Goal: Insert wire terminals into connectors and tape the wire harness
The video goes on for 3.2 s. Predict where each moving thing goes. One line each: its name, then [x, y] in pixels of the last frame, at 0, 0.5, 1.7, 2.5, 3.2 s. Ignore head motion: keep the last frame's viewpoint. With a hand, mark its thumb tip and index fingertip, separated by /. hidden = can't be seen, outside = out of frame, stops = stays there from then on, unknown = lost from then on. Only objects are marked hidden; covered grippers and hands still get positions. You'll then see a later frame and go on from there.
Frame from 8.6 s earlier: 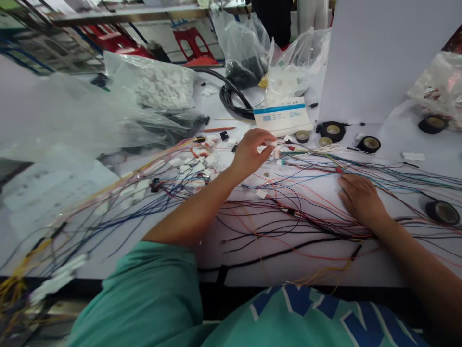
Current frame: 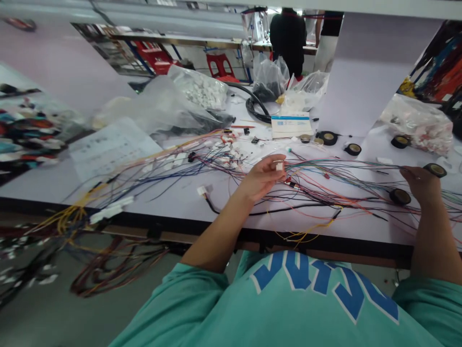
white connector with blue-green wires: [279, 166] [278, 161] [292, 181] [302, 178] [295, 179]
thin dark wire with terminal: hidden hidden hidden [383, 170] [426, 195]
left hand: [287, 176]/[284, 161] [289, 178]/[286, 164] [295, 185]/[292, 174] [290, 179]/[286, 171] [284, 176]/[279, 171]
right hand: [400, 175]/[396, 170] [392, 172]/[389, 161] [298, 181]/[295, 181] [390, 168]/[384, 169] [428, 198]/[432, 199]

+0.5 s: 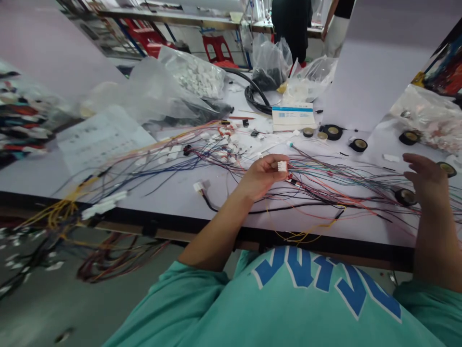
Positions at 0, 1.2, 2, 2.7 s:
white connector with blue-green wires: [282, 167] [293, 180] [296, 176] [289, 175]
thin dark wire with terminal: hidden hidden [392, 170] [435, 198]
left hand: [292, 178]/[289, 162] [298, 184]/[295, 172] [293, 177]/[289, 169] [286, 174]/[281, 169]
right hand: [400, 173]/[398, 160] [300, 179]/[297, 179] [400, 169]/[393, 169] [436, 201]/[441, 203]

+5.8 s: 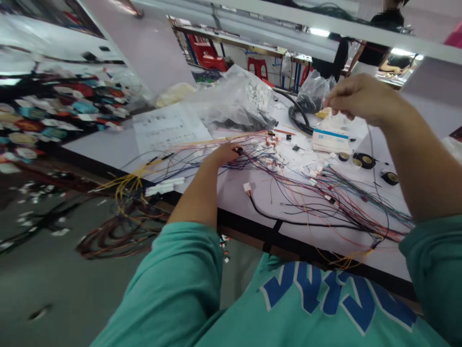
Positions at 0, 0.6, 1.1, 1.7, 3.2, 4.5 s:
black connector with multicolored wires: hidden [244, 137] [255, 141] [261, 145] [261, 148] [202, 144]
thin dark wire with terminal: [328, 104] [268, 128] [273, 146] [275, 151] [272, 152] hidden
right hand: [331, 102]/[325, 107] [272, 130]/[269, 138] [280, 146]/[281, 157] [279, 148]/[279, 158] [273, 149]/[275, 159] [353, 194]/[349, 196]

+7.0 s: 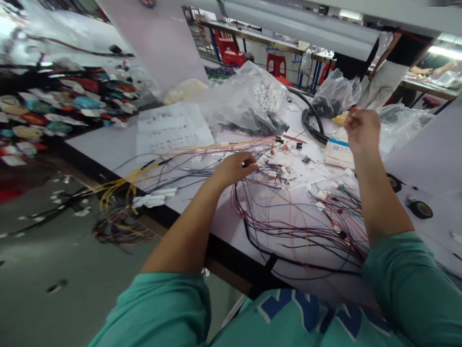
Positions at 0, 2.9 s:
dark wire with small red connector: [353, 111] [309, 159]
left hand: [258, 168]/[255, 167] [302, 160]/[307, 161]

